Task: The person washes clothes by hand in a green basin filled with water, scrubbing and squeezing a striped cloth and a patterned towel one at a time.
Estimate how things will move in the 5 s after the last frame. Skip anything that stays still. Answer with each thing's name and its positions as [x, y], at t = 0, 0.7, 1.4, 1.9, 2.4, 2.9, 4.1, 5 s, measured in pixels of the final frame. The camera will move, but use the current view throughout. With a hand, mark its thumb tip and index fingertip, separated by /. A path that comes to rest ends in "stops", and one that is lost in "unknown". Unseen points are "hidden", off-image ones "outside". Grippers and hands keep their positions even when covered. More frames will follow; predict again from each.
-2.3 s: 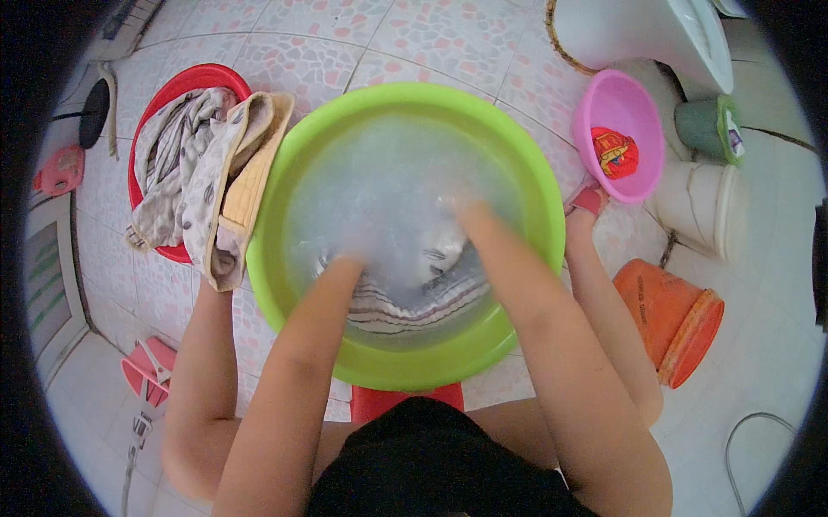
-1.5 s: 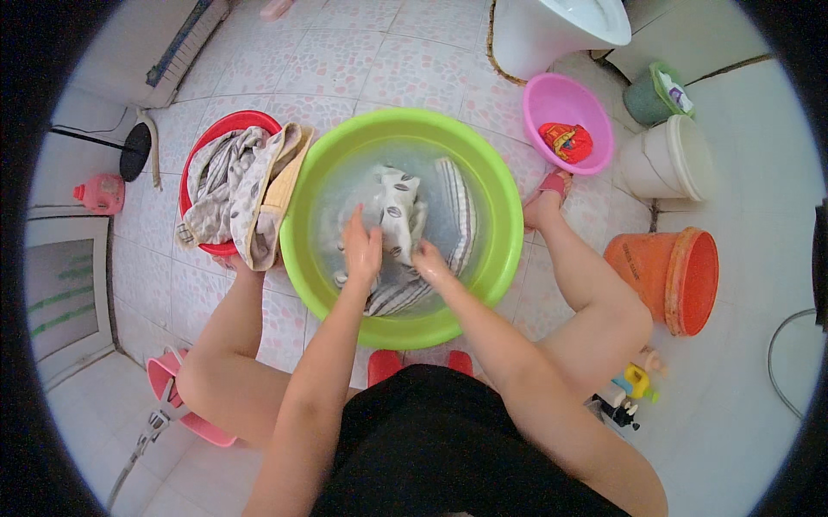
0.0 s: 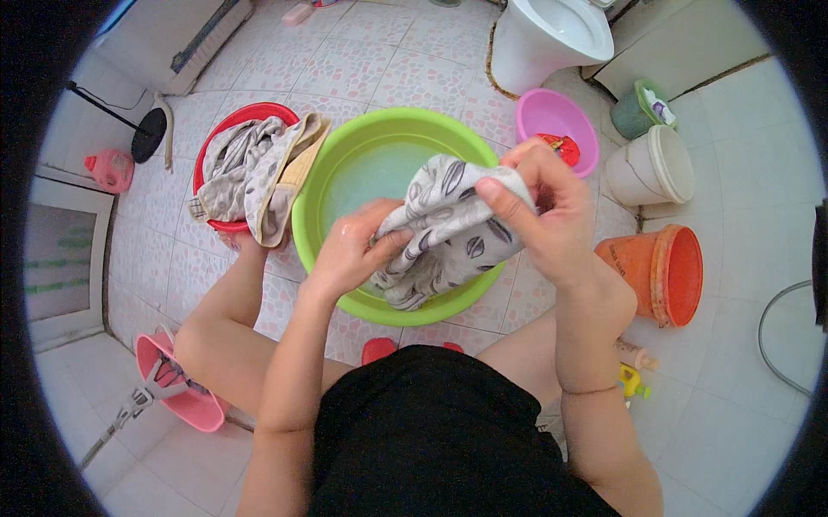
leaf-patterned cloth with stripes and yellow trim: [442, 230] [384, 228] [377, 225] [405, 238] [421, 228] [396, 212] [407, 267] [395, 240]
left hand: [409, 235]/[407, 212] [339, 225]/[334, 230] [371, 252]/[354, 220] [366, 267]/[355, 244] [335, 257]/[338, 227] [338, 205]/[330, 180] [375, 204]/[373, 201] [387, 198]/[399, 202]
right hand: [484, 187]/[520, 199] [404, 191]/[418, 178] [443, 240]/[443, 222] [479, 235]/[486, 225] [522, 222]/[523, 192] [453, 204]/[462, 177] [434, 191]/[444, 179] [404, 185]/[417, 189]

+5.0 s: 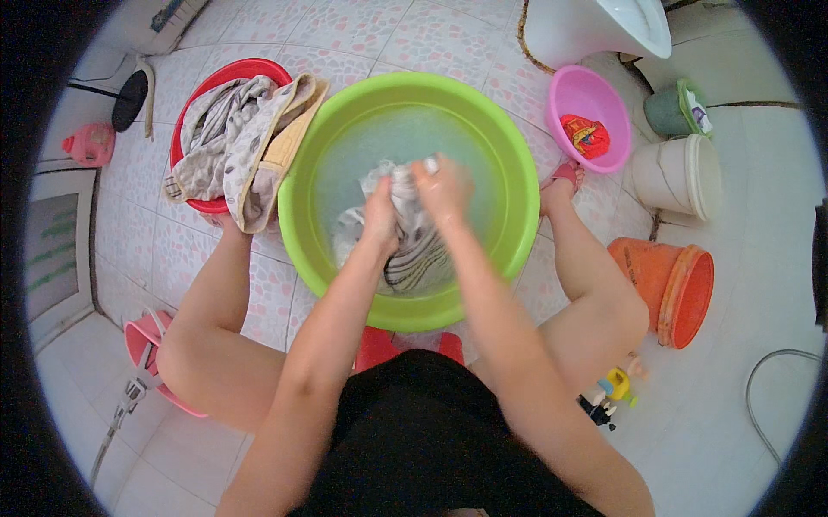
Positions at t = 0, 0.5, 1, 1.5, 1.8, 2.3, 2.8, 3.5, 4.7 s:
leaf-patterned cloth with stripes and yellow trim: [401, 226] [420, 205] [420, 227] [417, 229] [431, 172] [423, 190] [442, 184] [395, 208] [426, 215]
left hand: [395, 176]/[408, 180] [388, 178]/[374, 139] [401, 227]/[391, 184] [390, 202]/[381, 165] [410, 200]/[401, 134] [403, 203]/[410, 134] [461, 184]/[447, 121] [428, 136]/[425, 130] [378, 188]/[381, 153]
right hand: [417, 165]/[432, 169] [461, 175]/[482, 151] [424, 225]/[445, 188] [444, 191]/[448, 174] [451, 183]/[442, 150] [441, 231]/[464, 150] [409, 227]/[427, 160] [384, 241]/[374, 181] [462, 225]/[502, 192]

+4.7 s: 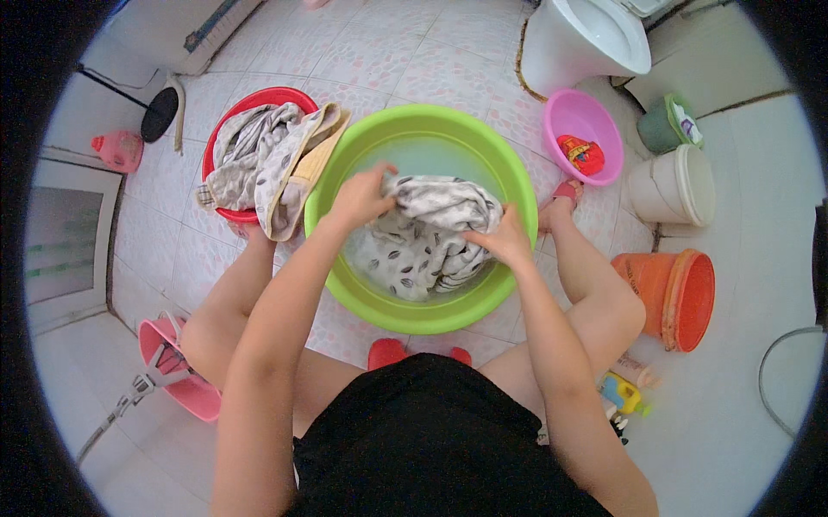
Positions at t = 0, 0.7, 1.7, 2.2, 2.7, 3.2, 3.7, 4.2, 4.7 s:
leaf-patterned cloth with stripes and yellow trim: [430, 230] [418, 224] [419, 257] [420, 230] [414, 229] [423, 246] [414, 230] [407, 218] [402, 239]
left hand: [386, 205]/[388, 175] [399, 234]/[383, 186] [397, 238]/[396, 215] [374, 183]/[399, 192] [394, 188]/[423, 187] [395, 191]/[389, 191] [385, 238]/[378, 196] [380, 239]/[399, 206] [378, 250]/[387, 234]
right hand: [462, 238]/[498, 208] [436, 211]/[451, 169] [449, 222]/[453, 204] [423, 208]/[430, 175] [379, 247]/[397, 237] [432, 202]/[448, 194] [444, 242]/[457, 204] [441, 252]/[446, 210] [444, 248]/[445, 231]

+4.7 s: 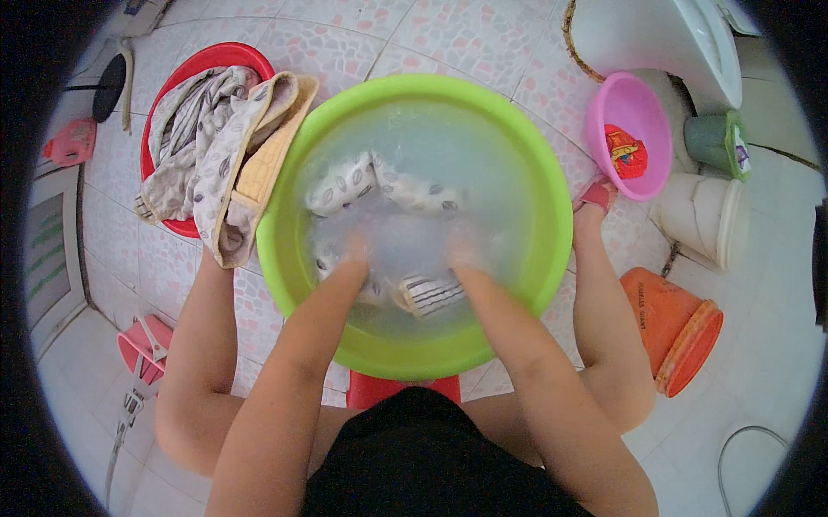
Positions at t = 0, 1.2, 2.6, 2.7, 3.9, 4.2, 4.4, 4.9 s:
leaf-patterned cloth with stripes and yellow trim: [395, 226] [408, 194] [437, 255] [436, 252] [413, 238] [411, 240] [413, 242] [416, 227]
left hand: [366, 240]/[377, 218] [318, 210]/[327, 176] [371, 237]/[366, 218] [367, 235]/[360, 217] [327, 257]/[328, 231] [308, 263]/[307, 243] [316, 276]/[317, 256] [307, 261]/[309, 241]
right hand: [445, 240]/[448, 217] [470, 245]/[477, 222] [498, 272]/[515, 253] [500, 266]/[516, 249] [482, 255]/[489, 255] [504, 253]/[516, 244] [510, 262]/[519, 250] [514, 251]/[523, 242]

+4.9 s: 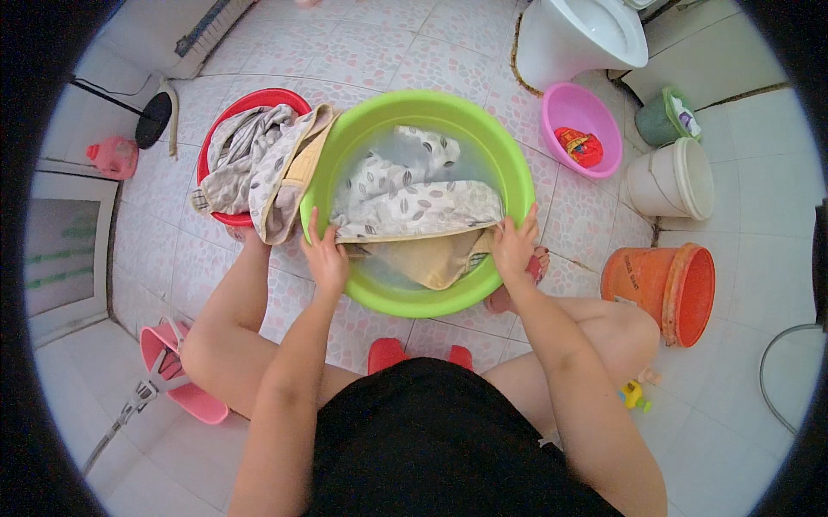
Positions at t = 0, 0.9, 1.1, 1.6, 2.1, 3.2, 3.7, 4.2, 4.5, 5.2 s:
leaf-patterned cloth with stripes and yellow trim: [418, 215] [421, 186] [427, 169] [482, 58] [481, 56] [407, 214] [416, 204] [412, 167] [411, 185] [413, 195]
green plastic basin: [418, 203] [418, 181] stops
left hand: [333, 247]/[336, 229] [330, 152]/[337, 148] [333, 120]/[349, 116] outside unknown
right hand: [499, 231]/[505, 223] [518, 151]/[508, 151] [539, 126]/[517, 123] [697, 14]/outside unknown

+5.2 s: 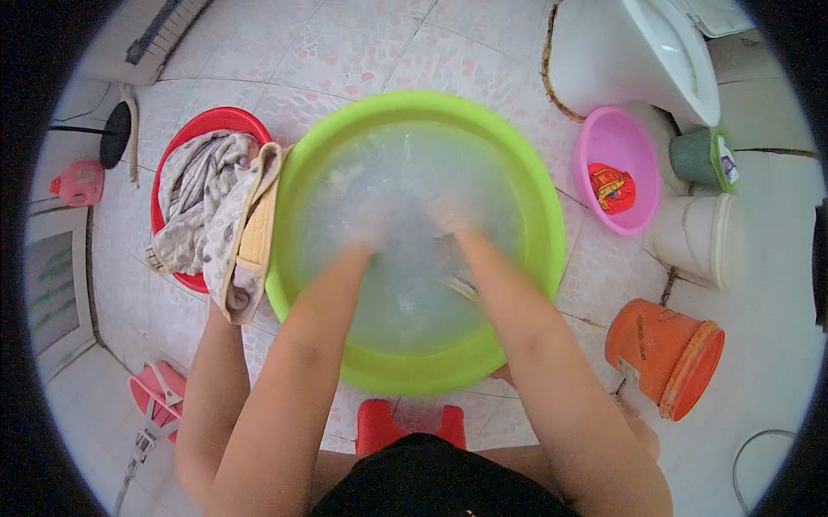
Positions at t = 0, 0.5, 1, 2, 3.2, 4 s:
leaf-patterned cloth with stripes and yellow trim: [408, 239] [421, 228] [659, 93] [400, 256] [414, 248] [404, 249]
left hand: [388, 219]/[381, 200] [323, 196]/[329, 185] unknown
right hand: [424, 210]/[437, 196] [493, 204]/[491, 167] unknown

